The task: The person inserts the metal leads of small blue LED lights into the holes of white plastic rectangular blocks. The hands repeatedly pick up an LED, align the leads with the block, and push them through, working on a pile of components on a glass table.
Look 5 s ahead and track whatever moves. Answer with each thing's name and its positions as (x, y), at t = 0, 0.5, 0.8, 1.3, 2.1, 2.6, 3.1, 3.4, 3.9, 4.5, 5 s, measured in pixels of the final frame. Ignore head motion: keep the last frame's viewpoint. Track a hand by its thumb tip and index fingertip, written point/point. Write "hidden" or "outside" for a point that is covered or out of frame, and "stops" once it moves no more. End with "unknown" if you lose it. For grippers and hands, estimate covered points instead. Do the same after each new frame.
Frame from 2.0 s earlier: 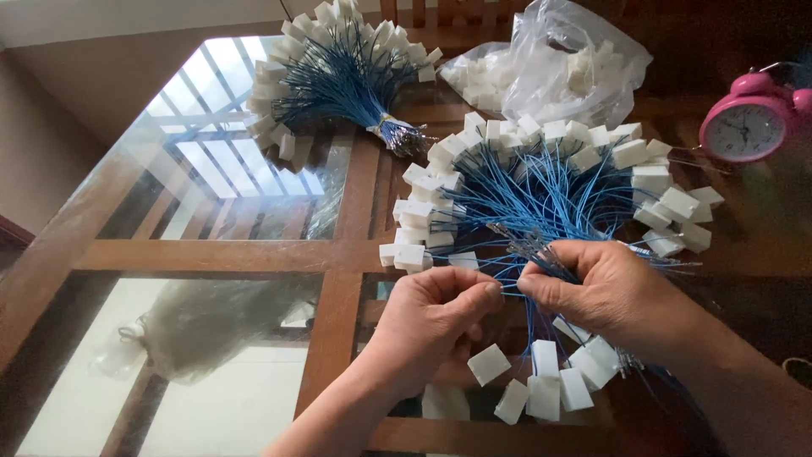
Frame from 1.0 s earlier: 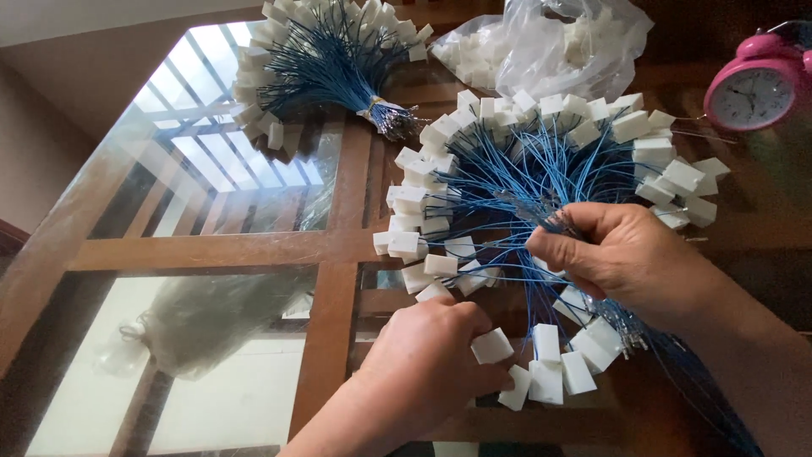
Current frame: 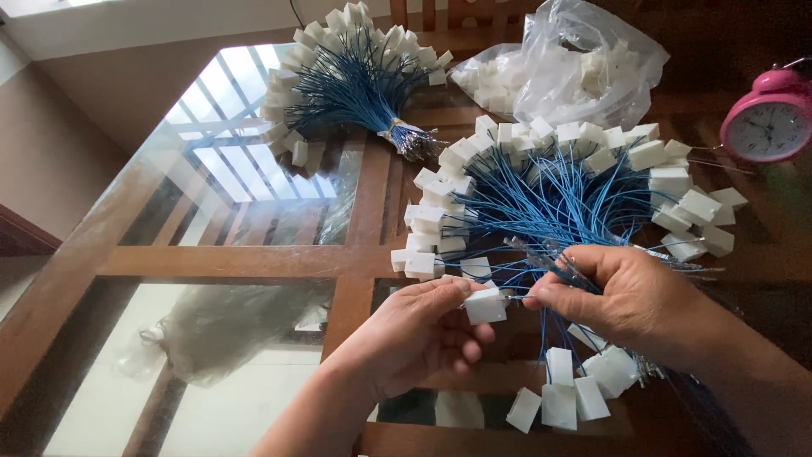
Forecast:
bunch of blue wires with metal tips: (571, 273) (583, 268) (584, 270) (580, 279) (564, 296) (571, 253) (551, 287) (556, 290) (574, 256) (579, 279) (609, 259)
white plastic block: (486, 306) (491, 298) (494, 301) (496, 305) (501, 309) (449, 308) hidden hidden hidden hidden hidden
left hand: (471, 284)/(485, 295) (479, 294)/(491, 301) (481, 298)/(499, 309) (482, 299)/(496, 312) (494, 302)/(501, 318) (450, 302)/(432, 322) (504, 297)/(507, 291) (506, 299)/(509, 311) (508, 303)/(510, 310) (520, 314)/(524, 304) (549, 359)/(507, 353)
right hand: (536, 290)/(533, 305) (549, 283)/(531, 291) (547, 285)/(533, 293) (542, 290)/(539, 303) (525, 306)/(526, 317) (553, 263)/(536, 284) (526, 305)/(555, 336) (533, 308)/(539, 331) (550, 276)/(548, 277) (540, 297)/(541, 308) (567, 283)/(573, 297)

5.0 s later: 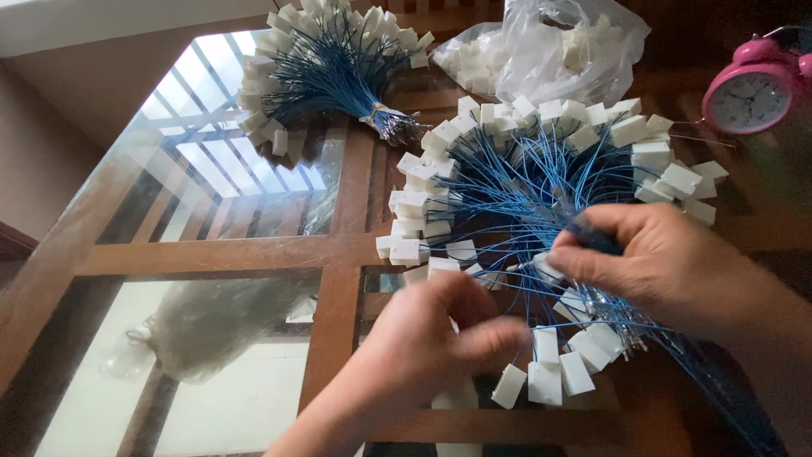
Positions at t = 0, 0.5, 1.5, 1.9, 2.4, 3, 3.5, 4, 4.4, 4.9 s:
bunch of blue wires with metal tips: (590, 236) (587, 243) (582, 257) (579, 251) (571, 259) (567, 263) (549, 281) (542, 289) (557, 244) (528, 285)
white plastic block: (509, 386) (499, 353) (476, 312) (501, 312) (497, 304) (492, 304) (489, 302) (488, 304) (438, 282) hidden
left hand: (532, 338)/(491, 334) (500, 350)/(494, 357) (488, 320)/(481, 306) (491, 303)/(503, 296) (492, 306)/(483, 271) (485, 300)/(484, 268) (485, 300)/(477, 270) (486, 305)/(479, 279) (433, 293)/(449, 271) (457, 274)/(468, 272)
right hand: (550, 262)/(556, 275) (546, 265)/(548, 274) (544, 282)/(545, 291) (539, 267)/(537, 287) (535, 274)/(542, 296) (531, 277)/(542, 298) (522, 299)/(539, 312) (504, 297)/(522, 317) (531, 254)/(514, 277) (509, 301)/(543, 330)

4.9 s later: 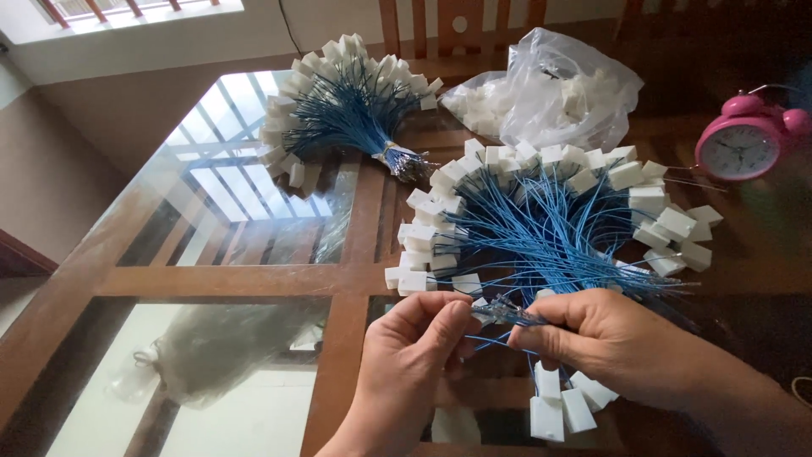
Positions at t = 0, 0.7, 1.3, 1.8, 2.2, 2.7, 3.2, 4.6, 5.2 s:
bunch of blue wires with metal tips: (530, 320) (552, 302) (563, 265) (570, 304) (639, 261) (540, 320) (573, 293) (566, 310) (579, 300)
white plastic block: (547, 419) (547, 419) (547, 419) (547, 419) (547, 419) (517, 401) (483, 349) (481, 343) (496, 347)
left hand: (463, 307)/(474, 305) (485, 327)/(494, 329) (483, 325)/(493, 329) (482, 334)/(493, 322) (556, 425)/(512, 379) (521, 426)/(497, 398) (479, 357)/(473, 331) (463, 339)/(474, 321) (487, 348)/(489, 328)
right hand: (513, 335)/(546, 365) (527, 314)/(561, 352) (541, 278)/(541, 304) (528, 333)/(546, 340) (587, 285)/(601, 301) (519, 334)/(550, 348) (542, 315)/(558, 337) (539, 327)/(545, 354) (547, 319)/(573, 337)

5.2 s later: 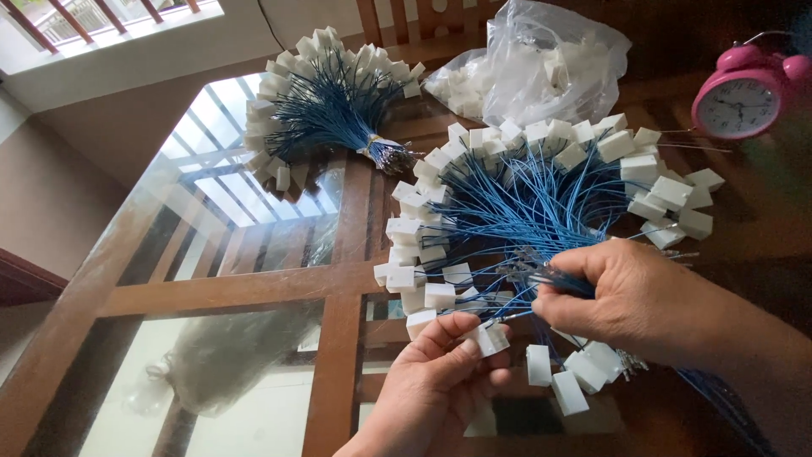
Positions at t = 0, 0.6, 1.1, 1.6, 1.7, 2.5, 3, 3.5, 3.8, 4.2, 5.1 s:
bunch of blue wires with metal tips: (568, 283) (558, 296) (550, 307) (540, 305) (536, 309) (525, 315) (522, 317) (566, 279) (551, 295) (550, 298) (539, 308)
white plastic block: (487, 339) (490, 342) (493, 344) (481, 340) (478, 340) (478, 341) (478, 343) (472, 334) (473, 335) (477, 337) (483, 339)
right hand: (538, 305)/(565, 322) (532, 319)/(558, 339) (531, 335)/(538, 344) (510, 329)/(541, 345) (507, 328)/(538, 348) (496, 327)/(517, 352) (497, 332)/(520, 354) (535, 302)/(549, 318) (517, 318)/(535, 334) (520, 324)/(537, 336) (534, 331)/(562, 340)

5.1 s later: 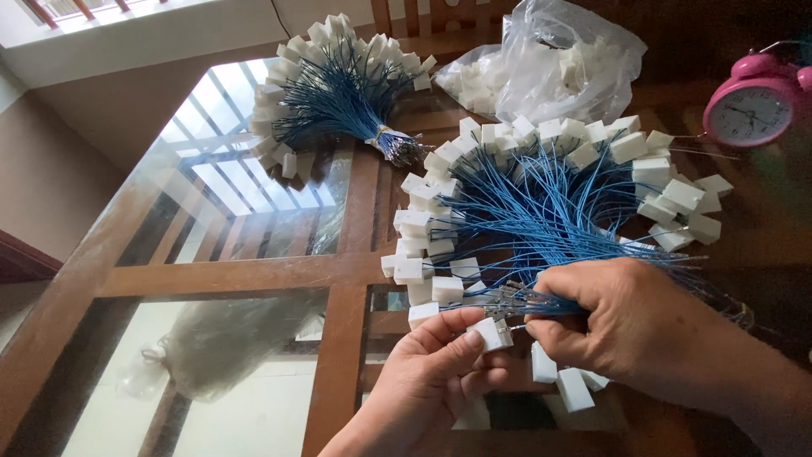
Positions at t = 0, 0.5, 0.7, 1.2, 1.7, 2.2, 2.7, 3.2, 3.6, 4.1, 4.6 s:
bunch of blue wires with metal tips: (551, 305) (538, 313) (532, 314) (560, 273) (553, 276) (560, 266) (570, 253) (554, 259) (553, 272) (559, 270) (573, 282)
white plastic block: (491, 334) (494, 337) (495, 338) (475, 324) (474, 370) (474, 370) (474, 370) hidden hidden hidden hidden
white plastic block: (543, 363) (543, 363) (543, 363) (543, 363) (543, 363) (543, 363) (543, 363) (543, 363) (526, 340) (495, 325) (488, 325)
left hand: (477, 335)/(483, 314) (476, 334)/(490, 311) (477, 333)/(490, 312) (460, 330)/(478, 306) (460, 318)/(457, 289) (514, 274)/(522, 269) (514, 281)/(509, 270) (560, 377)/(513, 360) (515, 344)/(504, 345) (487, 324)/(497, 314) (471, 313)/(494, 309)
right hand: (544, 327)/(573, 337) (533, 331)/(547, 337) (528, 332)/(530, 338) (538, 290)/(526, 314) (529, 298)/(519, 322) (542, 286)/(522, 300) (535, 274)/(529, 281) (529, 273)/(541, 300) (529, 288)/(540, 316) (530, 296)/(543, 306) (543, 310)/(537, 313)

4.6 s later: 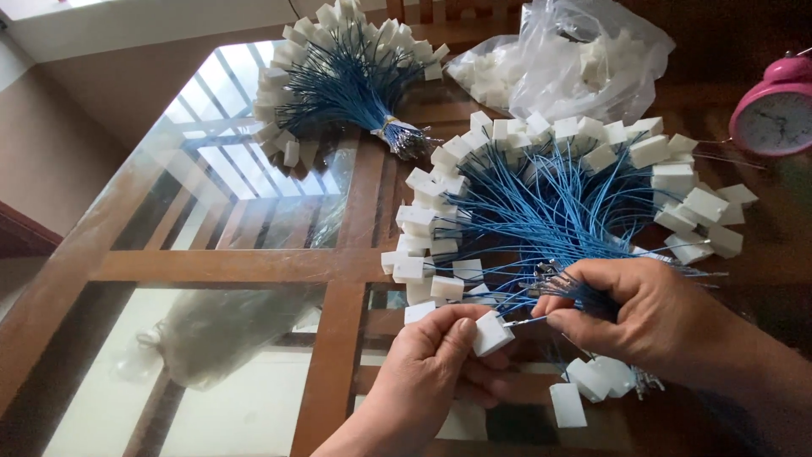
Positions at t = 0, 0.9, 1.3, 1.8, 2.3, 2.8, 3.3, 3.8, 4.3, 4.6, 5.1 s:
bunch of blue wires with metal tips: (584, 292) (575, 308) (576, 306) (558, 317) (558, 320) (580, 264) (577, 279) (591, 264) (579, 269) (581, 274) (602, 240)
white plastic block: (491, 334) (502, 340) (499, 331) (499, 333) (503, 338) (481, 348) hidden hidden hidden hidden hidden
left hand: (473, 319)/(498, 315) (483, 326)/(506, 326) (484, 328)/(505, 315) (487, 332)/(506, 312) (491, 335)/(510, 318) (482, 355)/(480, 337) (514, 332)/(506, 292) (543, 286)/(553, 273) (541, 291)/(545, 291) (531, 297)/(538, 300) (603, 428)/(538, 384)
right hand: (550, 320)/(543, 322) (545, 332)/(545, 340) (540, 328)/(545, 337) (530, 335)/(528, 340) (526, 339)/(525, 341) (573, 289)/(545, 283) (562, 294)/(547, 309) (570, 277)/(572, 298) (563, 279)/(572, 315) (560, 299)/(548, 291) (581, 260)/(576, 268)

